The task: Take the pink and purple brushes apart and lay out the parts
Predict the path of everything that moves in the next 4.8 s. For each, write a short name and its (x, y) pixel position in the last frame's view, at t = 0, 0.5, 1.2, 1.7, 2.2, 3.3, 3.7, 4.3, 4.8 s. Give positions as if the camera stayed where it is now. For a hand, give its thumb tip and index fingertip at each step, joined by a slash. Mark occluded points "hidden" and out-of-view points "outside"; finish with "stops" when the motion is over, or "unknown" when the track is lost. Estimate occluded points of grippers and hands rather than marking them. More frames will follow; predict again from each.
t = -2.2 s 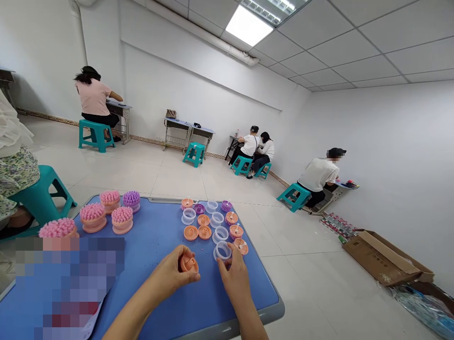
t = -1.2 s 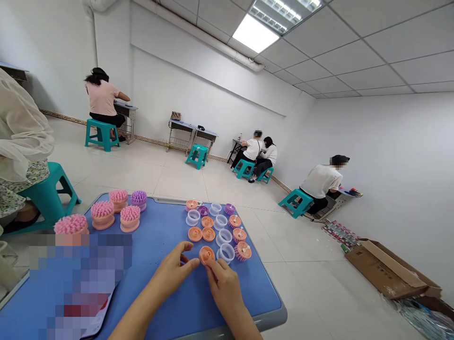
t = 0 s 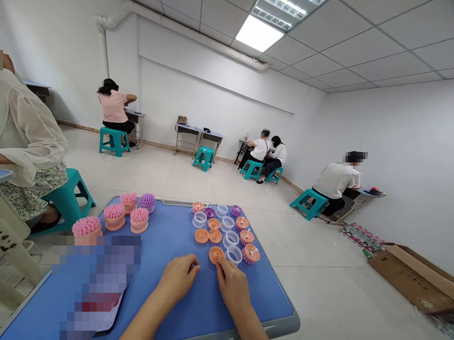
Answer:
pink bristle brush head: (139, 216) (139, 216) (139, 216) (130, 226) (188, 225) (212, 251) (210, 253) (206, 252) (203, 257)
clear plastic ring: (139, 224) (139, 224) (139, 224) (155, 226) (175, 228) (198, 254) (197, 254) (194, 251) (193, 256)
orange brush cap: (139, 230) (139, 230) (139, 230) (150, 230) (165, 230) (187, 255) stops
left hand: (196, 265)/(199, 270) (195, 255)/(194, 268) (191, 259)/(198, 254) (196, 256)/(199, 251) (190, 250)/(192, 239) (199, 246)/(195, 248) (198, 244)/(194, 249) (192, 240)/(191, 249) (192, 239)/(190, 254)
right hand: (222, 262)/(215, 263) (214, 268)/(217, 283) (182, 249)/(178, 242) (128, 231)/(129, 216) (174, 230)/(177, 214) (207, 266)/(201, 235) (198, 271)/(199, 235) (198, 262)/(196, 241) (199, 265)/(192, 241)

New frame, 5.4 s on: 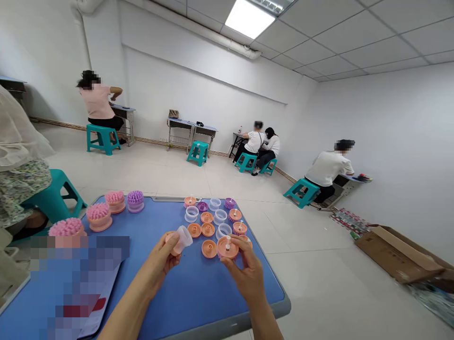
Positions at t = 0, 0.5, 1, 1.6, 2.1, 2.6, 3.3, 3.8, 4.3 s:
pink bristle brush head: (228, 248) (250, 261) (249, 263) (251, 268) stops
clear plastic ring: (183, 237) (194, 242) (197, 248) (213, 279) (214, 288) (232, 286) (232, 269) stops
orange brush cap: (175, 246) (183, 249) (185, 252) (202, 277) (204, 282) (197, 265) (200, 274) (202, 274) (205, 274)
left hand: (181, 232)/(181, 238) (197, 249)/(191, 240) (199, 256)/(194, 246) (208, 296)/(215, 270) (211, 285)/(200, 292) (206, 264)/(197, 276) (207, 285)/(206, 270) (205, 289)/(208, 272) (199, 271)/(200, 260)
right hand: (224, 257)/(229, 241) (248, 266)/(254, 265) (254, 266)/(259, 265) (211, 284)/(210, 267) (209, 304)/(208, 270) (227, 290)/(230, 268) (230, 275)/(230, 264) (216, 293)/(205, 283) (210, 288)/(200, 286)

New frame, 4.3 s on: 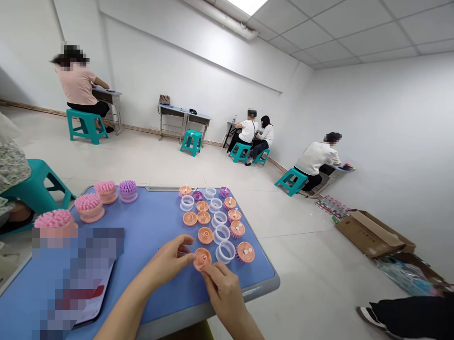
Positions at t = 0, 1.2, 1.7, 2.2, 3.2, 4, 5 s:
orange brush cap: (202, 259) hidden hidden hidden (212, 248) stops
purple bristle brush head: (128, 187) (128, 187) (128, 187) (137, 196) (216, 260) (215, 268) (243, 273)
clear plastic ring: (128, 195) (128, 195) (128, 195) (137, 204) (203, 264) (203, 264) (196, 241)
purple brush cap: (129, 199) (129, 199) (129, 199) (137, 209) (193, 266) (189, 262) (185, 248)
left hand: (196, 257)/(196, 247) (180, 235)/(182, 245) (176, 231)/(180, 230) (159, 227)/(160, 223) (201, 262)/(201, 253) (202, 259)/(202, 253) (199, 249)/(199, 235)

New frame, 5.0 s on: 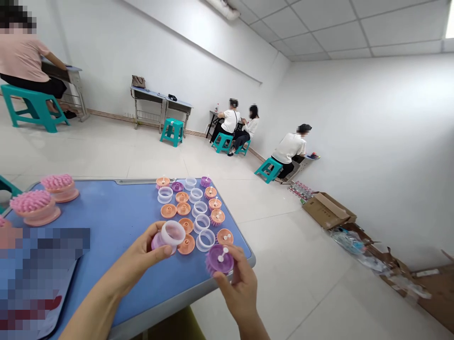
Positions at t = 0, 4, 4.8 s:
purple bristle brush head: (220, 260) (233, 255) (233, 255)
clear plastic ring: (172, 234) hidden (212, 261)
purple brush cap: (160, 244) (182, 255) (174, 248)
left hand: (173, 243)/(174, 228) (188, 270)/(186, 263) (183, 261)/(179, 238)

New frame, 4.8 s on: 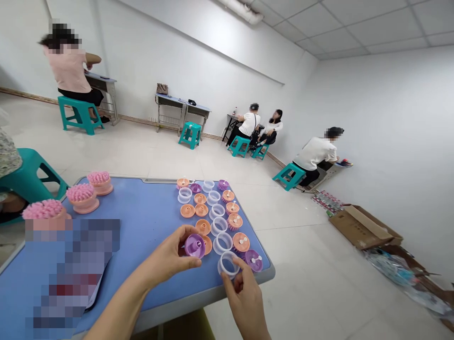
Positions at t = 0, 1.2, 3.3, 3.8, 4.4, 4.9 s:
purple brush cap: (194, 246) (205, 273) (206, 269) (206, 269) (206, 269) hidden
pink bristle brush head: (43, 211) (43, 211) (43, 211) (95, 227) (165, 248) (179, 265)
clear ring with orange cap: (50, 225) (50, 225) (50, 225) (91, 238) (152, 257) (159, 277)
left hand: (204, 261)/(200, 238) (179, 221)/(176, 236) (36, 218)/outside unknown
right hand: (226, 271)/(231, 261) (209, 289)/(201, 288) unknown

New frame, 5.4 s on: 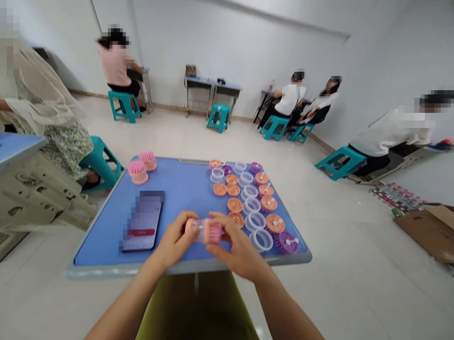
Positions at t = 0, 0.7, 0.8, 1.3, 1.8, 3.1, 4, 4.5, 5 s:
pink bristle brush head: (214, 231) (216, 229) (215, 228) (213, 229) (211, 228) (213, 234) (214, 208) (217, 209) (218, 208)
clear ring with orange cap: (196, 230) (201, 227) (200, 227) (199, 230) (196, 232) (198, 235) (191, 219) (194, 221) (201, 233)
left hand: (198, 224)/(200, 222) (202, 221)/(205, 221) (201, 220)/(203, 221) (200, 217)/(199, 226) (199, 219)/(202, 228) (201, 227)/(196, 239) (199, 224)/(198, 214) (198, 228)/(195, 216) (205, 238)/(207, 224)
right hand: (210, 246)/(210, 219) (210, 238)/(208, 217) (209, 242)/(208, 216) (205, 241)/(202, 214) (212, 237)/(197, 214) (212, 241)/(200, 220) (212, 213)/(215, 211) (215, 215)/(218, 212) (201, 236)/(202, 217)

